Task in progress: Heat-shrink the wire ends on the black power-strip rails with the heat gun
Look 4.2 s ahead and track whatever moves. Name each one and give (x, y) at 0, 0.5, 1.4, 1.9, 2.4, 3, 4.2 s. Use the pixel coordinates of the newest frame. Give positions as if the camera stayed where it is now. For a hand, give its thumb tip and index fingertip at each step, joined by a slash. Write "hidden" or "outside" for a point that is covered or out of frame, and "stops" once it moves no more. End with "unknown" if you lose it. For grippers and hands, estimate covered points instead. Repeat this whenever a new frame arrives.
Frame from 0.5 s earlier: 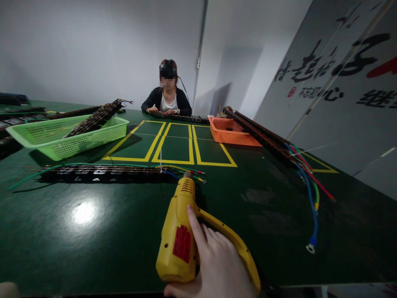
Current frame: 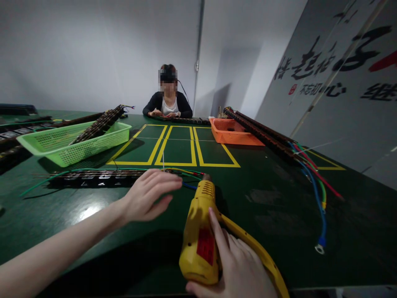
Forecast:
yellow heat gun: (202, 232) (177, 226) (203, 230) (168, 227) (172, 226) (191, 222) (173, 215)
right hand: (194, 287)/(211, 210) (166, 293)/(185, 204) (197, 280)/(213, 206) outside/(175, 208) outside/(180, 207) (186, 272)/(200, 203) (172, 265)/(180, 197)

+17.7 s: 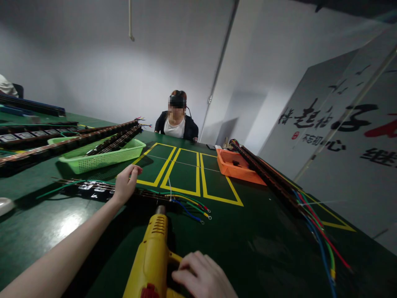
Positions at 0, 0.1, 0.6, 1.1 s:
black power-strip rail with colored wires: (129, 195) (129, 195) (129, 192) (177, 170)
left hand: (138, 168)/(143, 172) (137, 168)/(141, 172) (148, 176)/(150, 179) (154, 184)/(161, 181)
right hand: (172, 291)/(172, 280) (182, 251)/(172, 242) (168, 201)/(172, 190) (208, 175)/(211, 166)

